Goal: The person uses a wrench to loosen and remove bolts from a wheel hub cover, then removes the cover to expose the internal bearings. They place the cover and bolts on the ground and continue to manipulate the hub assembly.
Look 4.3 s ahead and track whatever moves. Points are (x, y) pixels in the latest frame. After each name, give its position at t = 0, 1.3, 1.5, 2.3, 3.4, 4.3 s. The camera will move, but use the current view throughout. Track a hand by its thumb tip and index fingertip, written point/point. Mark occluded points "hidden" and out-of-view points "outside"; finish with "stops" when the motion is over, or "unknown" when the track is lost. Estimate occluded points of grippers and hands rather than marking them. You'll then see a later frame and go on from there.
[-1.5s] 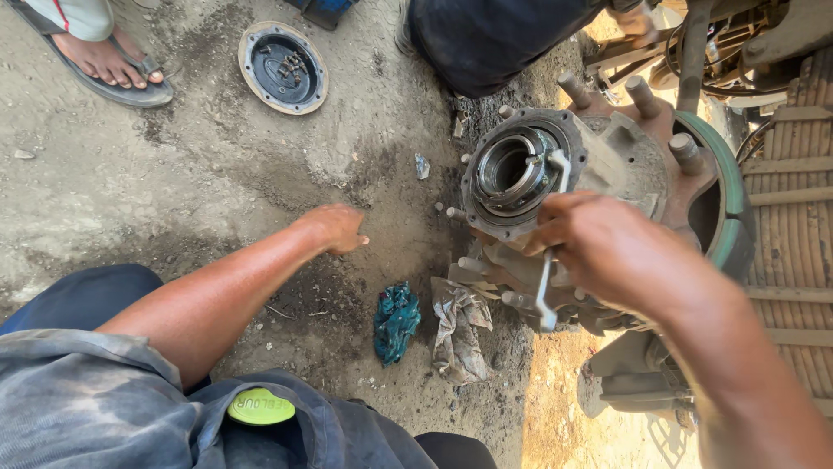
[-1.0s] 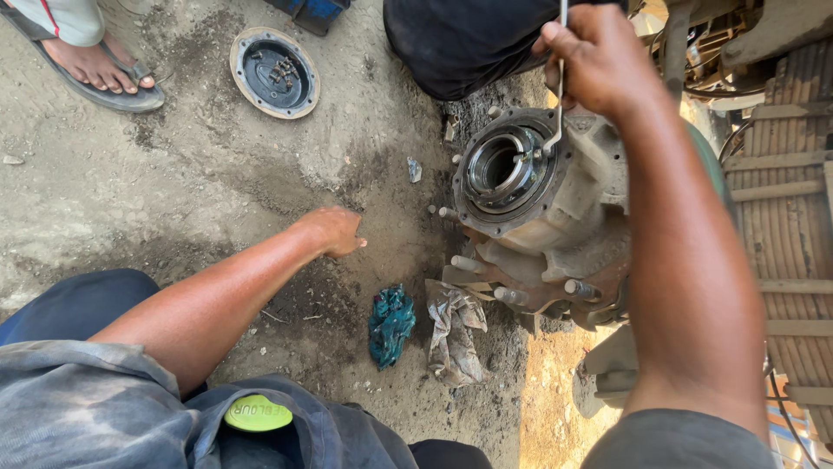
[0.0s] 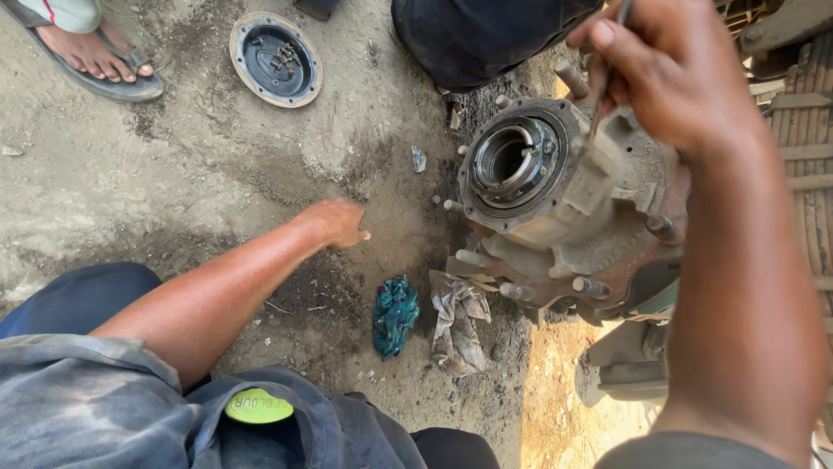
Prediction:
metal ring wrench: (609, 65) (574, 65) (542, 65) (571, 68) (569, 64) (580, 64)
right hand: (601, 33)/(584, 49) (559, 11)/(555, 36) (521, 61)/(515, 66) outside/(558, 30) (552, 34)/(554, 51) (565, 32)/(569, 46)

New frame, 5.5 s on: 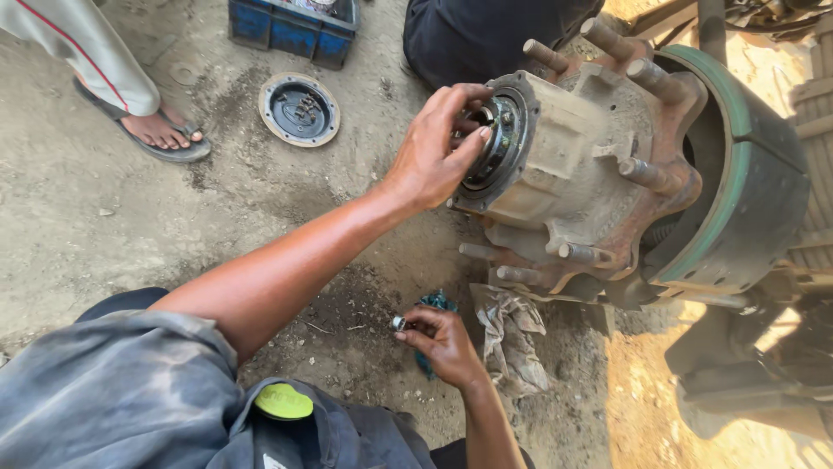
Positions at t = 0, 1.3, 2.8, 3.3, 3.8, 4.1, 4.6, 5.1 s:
metal ring wrench: (419, 328) (424, 304) (418, 318) (372, 307) (416, 324) (423, 319) (415, 322) (406, 332)
left hand: (485, 129)/(489, 92) (498, 106)/(484, 93) (481, 106)/(480, 90) unknown
right hand: (399, 337)/(400, 328) (412, 308)/(412, 299) (412, 327)/(412, 316) (367, 319)/(369, 318) (410, 333)/(413, 324) (416, 327)/(418, 317) (407, 328)/(412, 320) (403, 330)/(408, 331)

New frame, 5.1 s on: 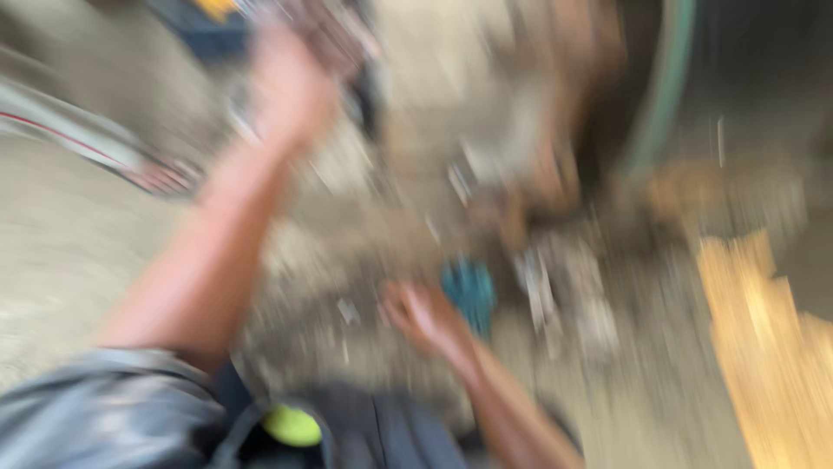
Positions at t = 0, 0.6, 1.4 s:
left hand: (356, 19)/outside (374, 46)/(367, 32) (374, 48)/(361, 38)

